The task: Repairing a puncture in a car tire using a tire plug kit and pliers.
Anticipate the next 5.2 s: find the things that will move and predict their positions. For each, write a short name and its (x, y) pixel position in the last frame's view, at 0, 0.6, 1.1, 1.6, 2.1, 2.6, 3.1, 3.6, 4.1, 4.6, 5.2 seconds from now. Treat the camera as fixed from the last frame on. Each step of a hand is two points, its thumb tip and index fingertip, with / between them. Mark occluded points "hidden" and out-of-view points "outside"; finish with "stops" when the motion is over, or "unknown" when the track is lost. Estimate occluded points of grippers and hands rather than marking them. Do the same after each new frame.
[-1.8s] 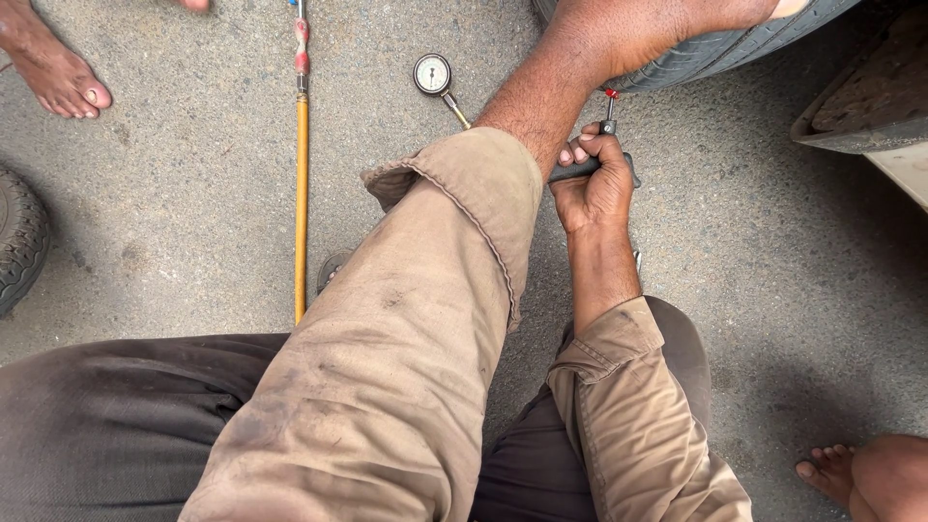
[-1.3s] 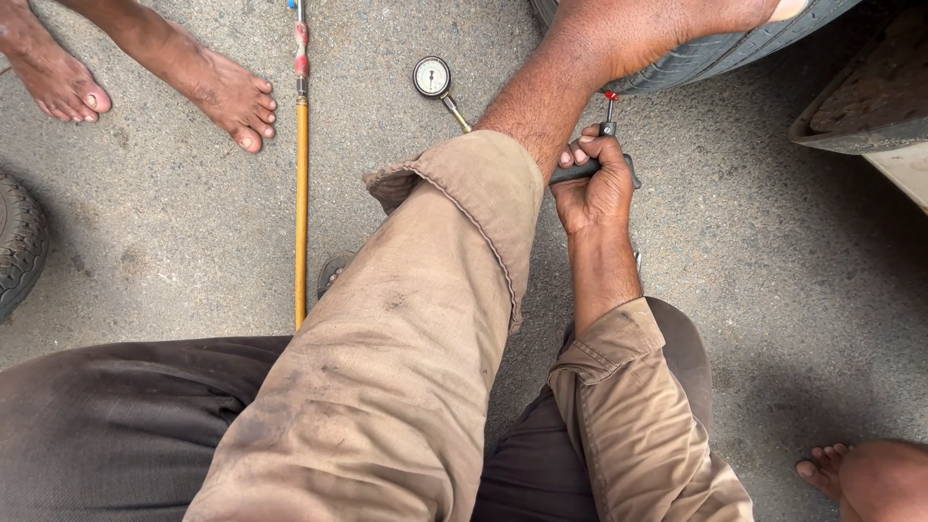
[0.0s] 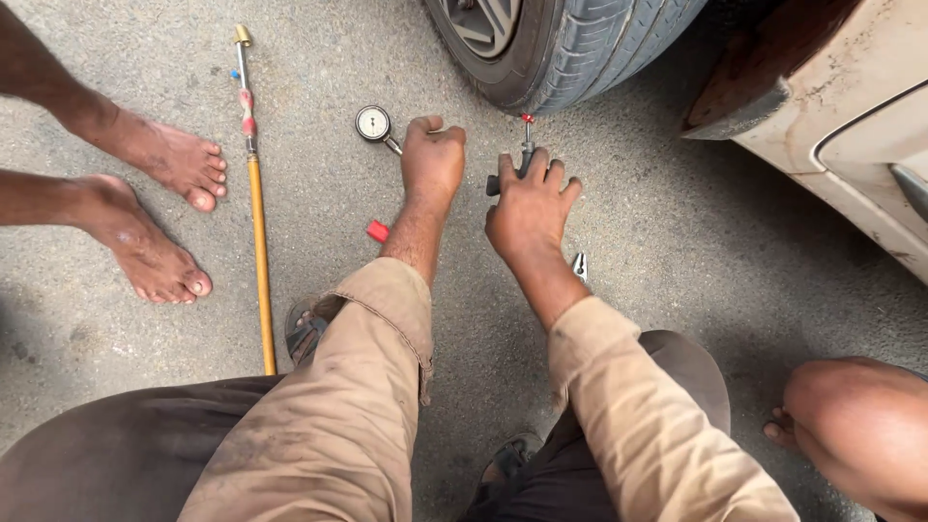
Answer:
black T-handle plug insertion tool: (523, 165) (407, 220) (331, 255) (344, 224) (389, 230) (268, 81) (351, 117) (411, 163) (471, 158) (492, 131) (453, 98)
red T-handle reamer tool: (380, 232) (380, 232) (337, 228) (352, 180) (339, 166) (223, 15) (295, 49) (363, 81) (439, 92) (471, 72) (479, 5)
red-handled pliers: (580, 270) (580, 270) (542, 290) (498, 282) (422, 235) (393, 213) (423, 235) (447, 241) stops
dial tire pressure gauge: (374, 125) (374, 125) (374, 125) (374, 125) (374, 125) (374, 125) (391, 116) (431, 95) (486, 108) (510, 118) (494, 122)
left hand: (465, 127)/(439, 114) (512, 257)/(511, 258) (382, 225)/(369, 224) (397, 207)/(382, 192) (406, 177)/(406, 179) (326, 48)/(327, 52) (409, 120)/(409, 101) (463, 96)/(458, 133) (500, 87)/(497, 105) (542, 71)/(537, 77) (548, 88)/(517, 83)
right hand: (497, 207)/(505, 150) (501, 290)/(504, 264) (536, 282)/(567, 268) (497, 285)/(527, 279) (440, 239)/(455, 231) (411, 240)/(438, 218) (436, 199)/(445, 200) (462, 116)/(470, 118) (517, 129)/(518, 127) (517, 148)/(534, 136) (523, 134)/(514, 135)

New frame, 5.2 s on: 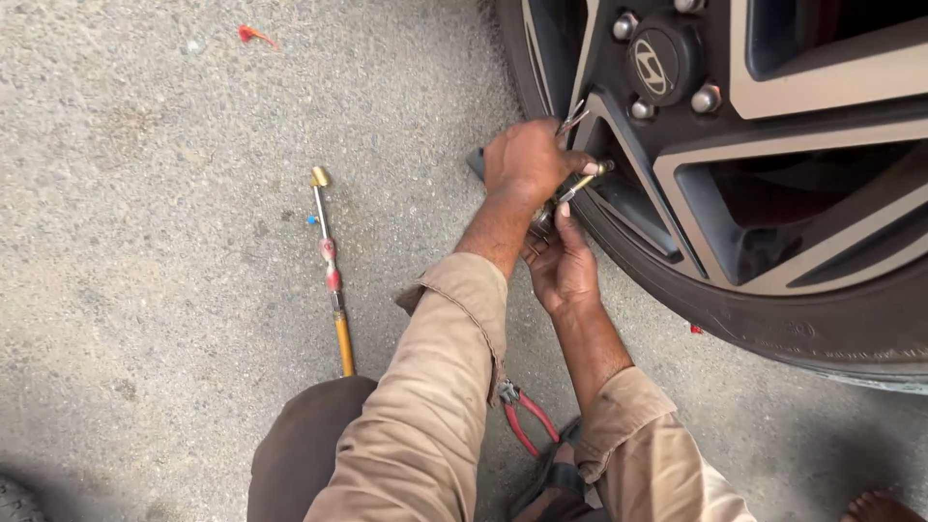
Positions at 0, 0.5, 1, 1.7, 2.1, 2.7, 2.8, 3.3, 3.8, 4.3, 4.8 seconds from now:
black T-handle plug insertion tool: (481, 162) (476, 156) (491, 219) (529, 282) outside (360, 486) (334, 437) (350, 324) (310, 238) (327, 208) (328, 196)
red T-handle reamer tool: (567, 128) (572, 123) (512, 197) (532, 228) (398, 410) (247, 414) (230, 368) (242, 212) (315, 177) (300, 165) (291, 154)
dial tire pressure gauge: (545, 216) (546, 216) (543, 271) (598, 405) outside outside outside (251, 380) (199, 288) (223, 251) (218, 231)
left hand: (597, 164)/(556, 148) (594, 167)/(555, 144) (519, 137)/(513, 141) (480, 216)/(491, 206) (371, 345)/(387, 343) (304, 323)/(328, 324) (309, 305)/(332, 317) (382, 223)/(361, 222) (407, 216)/(403, 223) (402, 217)/(401, 216) (402, 210)/(411, 206)
right hand: (561, 205)/(547, 199) (559, 200)/(549, 195) (547, 211)/(538, 230) (533, 334)/(540, 261) (444, 481)/(449, 442) (324, 506)/(369, 474) (308, 466)/(344, 445) (355, 325)/(367, 333) (316, 258)/(336, 262) (333, 225)/(347, 235) (331, 215)/(346, 224)

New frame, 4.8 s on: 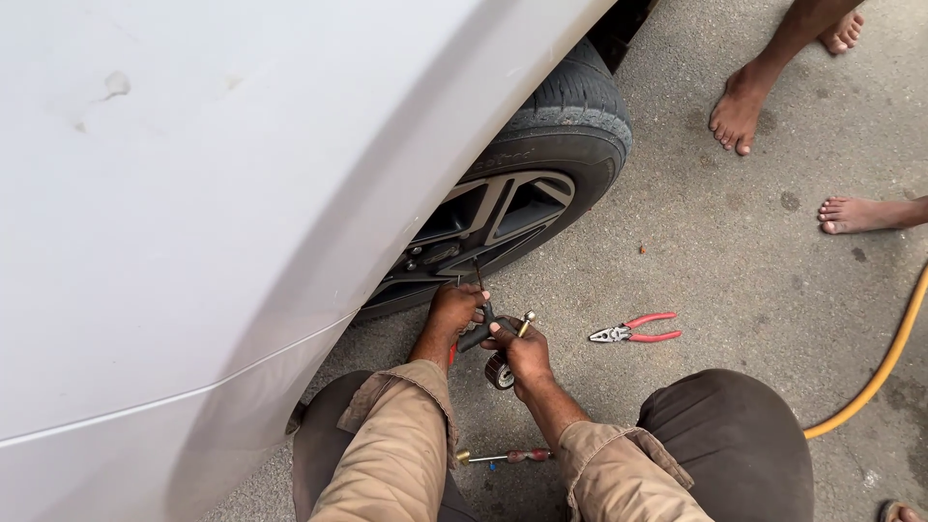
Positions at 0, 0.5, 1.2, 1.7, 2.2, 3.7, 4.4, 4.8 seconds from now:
red T-handle reamer tool: (452, 349) (452, 347) (450, 345) (451, 344) (450, 350) (423, 329) (465, 348) (461, 349)
left hand: (488, 294)/(482, 291) (489, 291)/(483, 287) (485, 289)/(478, 284) (486, 288)/(479, 284) (475, 290)/(469, 296) (496, 298)/(470, 312) stops
right hand: (495, 326)/(495, 322) (495, 323)/(496, 319) (492, 319)/(492, 314) (493, 319)/(493, 315) (492, 320)/(493, 315) (493, 318)/(493, 315) (503, 322)/(490, 320) (519, 317)/(508, 316)

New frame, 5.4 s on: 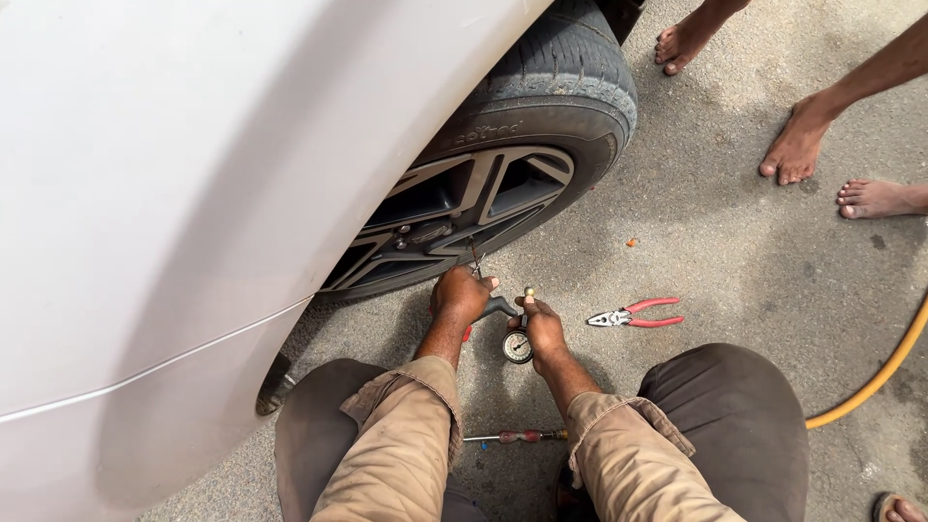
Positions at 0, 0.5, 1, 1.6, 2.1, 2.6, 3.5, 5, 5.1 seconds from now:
black T-handle plug insertion tool: (496, 303) (495, 304) (496, 302) (498, 298) (496, 295) (500, 294) (507, 309) (530, 329) (513, 317)
red T-handle reamer tool: (465, 331) (465, 332) (466, 330) (466, 327) (465, 324) (469, 324) (475, 337) (464, 366) (452, 352)
dial tire pressure gauge: (518, 347) (523, 344) (522, 341) (523, 337) (520, 335) (524, 334) (508, 328) (474, 327) (479, 334)
left hand: (495, 281)/(479, 292) (495, 281)/(477, 290) (495, 279)/(477, 288) (497, 276)/(476, 275) (494, 274)/(474, 274) (498, 272)/(477, 271) (508, 288)/(492, 294) (537, 353)/(521, 346) (525, 345)/(501, 332)
right hand: (530, 301)/(516, 302) (537, 290)/(521, 298) (537, 287)/(520, 298) (536, 283)/(521, 293) (532, 281)/(518, 292) (536, 280)/(522, 290) (518, 274)/(508, 278) (502, 283)/(491, 288) (509, 296)/(497, 300)

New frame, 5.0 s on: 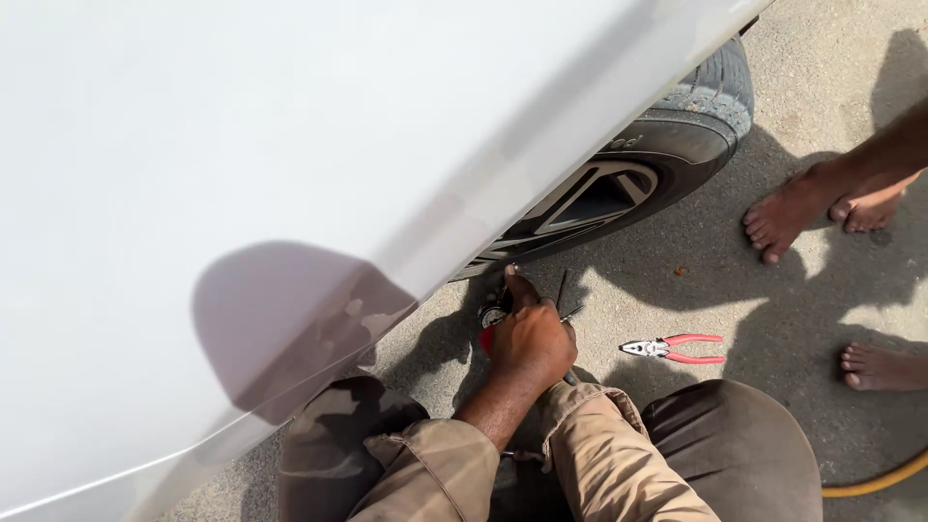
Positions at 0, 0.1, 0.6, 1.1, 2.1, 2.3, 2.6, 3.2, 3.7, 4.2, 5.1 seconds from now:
black T-handle plug insertion tool: (560, 316) (542, 305) (524, 297) (519, 291) (519, 294) stops
red T-handle reamer tool: (489, 338) (476, 326) (476, 319) (475, 323) (473, 323) (472, 323) (474, 322) (474, 322) stops
dial tire pressure gauge: (493, 315) (498, 322) (524, 361) (522, 364) (521, 368) (520, 368) (520, 367) (520, 366) (517, 367) stops
left hand: (563, 339)/(547, 331) (548, 332)/(527, 317) (528, 295)/(516, 290) (524, 295)/(511, 292) (521, 299)/(512, 299) stops
right hand: (529, 278)/(517, 281) (532, 294)/(518, 296) (547, 301)/(526, 305) (550, 305)/(536, 309) (549, 308)/(538, 313) (548, 307)/(535, 313) (549, 307)/(535, 314) (548, 307)/(535, 315) (544, 306)/(530, 312) (542, 304)/(526, 311) (539, 304)/(523, 308)

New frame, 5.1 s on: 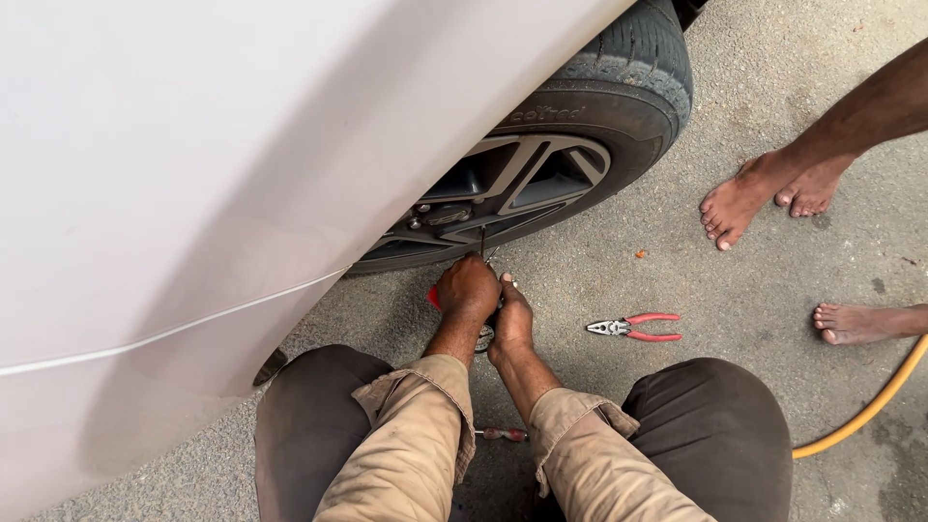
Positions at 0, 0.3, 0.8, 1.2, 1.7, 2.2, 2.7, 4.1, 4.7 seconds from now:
black T-handle plug insertion tool: (486, 271) (486, 271) (487, 272) (487, 269) (485, 268) (484, 266) (481, 268) (432, 357) hidden
red T-handle reamer tool: (435, 296) (433, 296) (435, 295) (433, 292) (431, 290) (430, 288) (429, 292) (356, 342) hidden
dial tire pressure gauge: (483, 338) (480, 338) (486, 346) (485, 344) (483, 344) (482, 342) (481, 341) (468, 291) (483, 429)
left hand: (488, 272)/(479, 276) (487, 270)/(478, 276) (487, 270)/(479, 275) (486, 267)/(478, 272) (485, 268)/(476, 269) (484, 267)/(475, 270) (481, 269)/(473, 272) (430, 323)/(415, 317) (427, 324)/(413, 318)
right hand: (509, 277)/(494, 281) (508, 278)/(489, 281) (509, 293)/(493, 293) (506, 292)/(497, 293) (504, 291)/(493, 292) (505, 290)/(493, 293) (500, 291)/(488, 293) (499, 247)/(493, 252) (428, 378)/(434, 388)

